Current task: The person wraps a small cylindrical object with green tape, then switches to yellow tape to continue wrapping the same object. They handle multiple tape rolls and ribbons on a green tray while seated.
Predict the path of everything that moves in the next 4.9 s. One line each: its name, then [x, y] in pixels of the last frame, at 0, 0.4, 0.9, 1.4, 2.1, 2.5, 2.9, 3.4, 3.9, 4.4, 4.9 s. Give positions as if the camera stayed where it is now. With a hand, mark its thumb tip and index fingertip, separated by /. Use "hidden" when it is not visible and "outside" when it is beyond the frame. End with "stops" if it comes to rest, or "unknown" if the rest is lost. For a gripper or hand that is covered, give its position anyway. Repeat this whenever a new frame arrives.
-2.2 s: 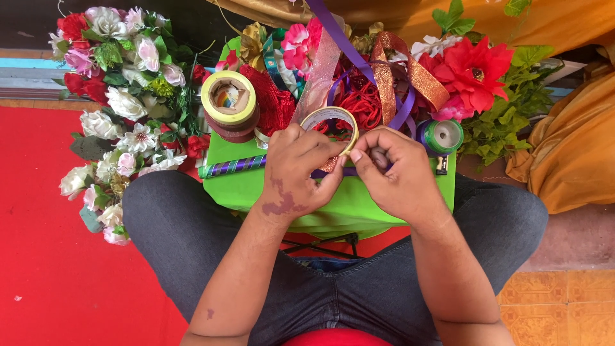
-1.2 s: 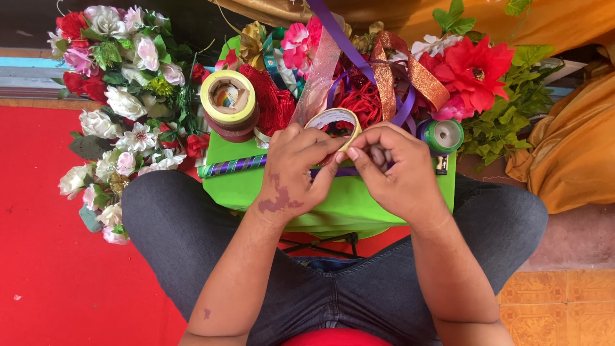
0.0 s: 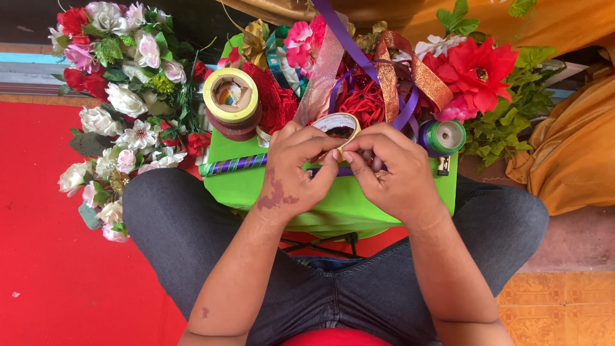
yellow tape roll: [334, 135] [335, 133] [335, 143] [333, 143] [341, 153] [350, 156] [338, 169] [342, 173] stops
copper glitter ribbon: hidden hidden [316, 159] [314, 160] [312, 161] [302, 146] [304, 155] [329, 160] [334, 144] [322, 137] [320, 136]
small piece of yellow tape: hidden hidden hidden hidden [366, 115] hidden hidden hidden [369, 126] [364, 141] [364, 139]
left hand: [336, 150]/[347, 144] [338, 151]/[346, 148] [332, 154]/[342, 151] [336, 161]/[341, 152] [333, 163]/[341, 154] [312, 156]/[328, 115] [303, 167]/[304, 95] [339, 161]/[366, 162] [340, 147]/[357, 150] [325, 141]/[347, 143] [323, 139]/[345, 144]
right hand: [349, 149]/[348, 150] [349, 147]/[349, 152] [346, 151]/[346, 154] [345, 152]/[346, 154] [360, 160]/[369, 118] [352, 180]/[352, 154] [330, 199]/[329, 173] [368, 162]/[378, 125] [367, 146]/[373, 125] [367, 144]/[372, 136] [363, 142]/[372, 135]

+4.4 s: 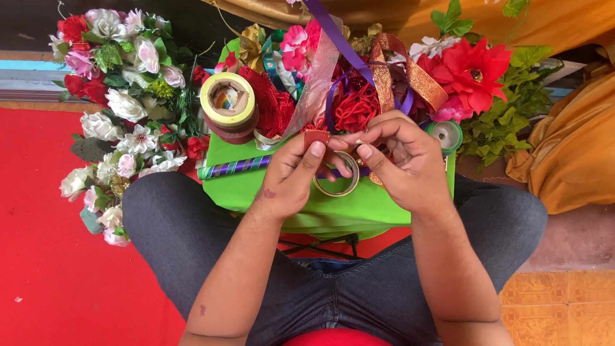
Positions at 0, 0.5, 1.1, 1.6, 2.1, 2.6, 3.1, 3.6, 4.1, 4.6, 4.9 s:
copper glitter ribbon: [316, 138] [314, 138] [311, 138] [326, 140] [341, 158] stops
small piece of yellow tape: [358, 141] [358, 139] [358, 142] [371, 144] [355, 161] [350, 161] [349, 161] [349, 158] hidden hidden hidden
left hand: [319, 142]/[342, 144] [317, 141]/[339, 145] [316, 140]/[339, 145] [327, 145]/[345, 132] [344, 160]/[352, 174] [342, 166]/[348, 180] [343, 164]/[350, 179] stops
right hand: [362, 144]/[366, 136] [357, 143]/[366, 136] [368, 142]/[369, 134] [376, 143]/[379, 141] [357, 159]/[360, 157] [356, 162]/[359, 158] stops

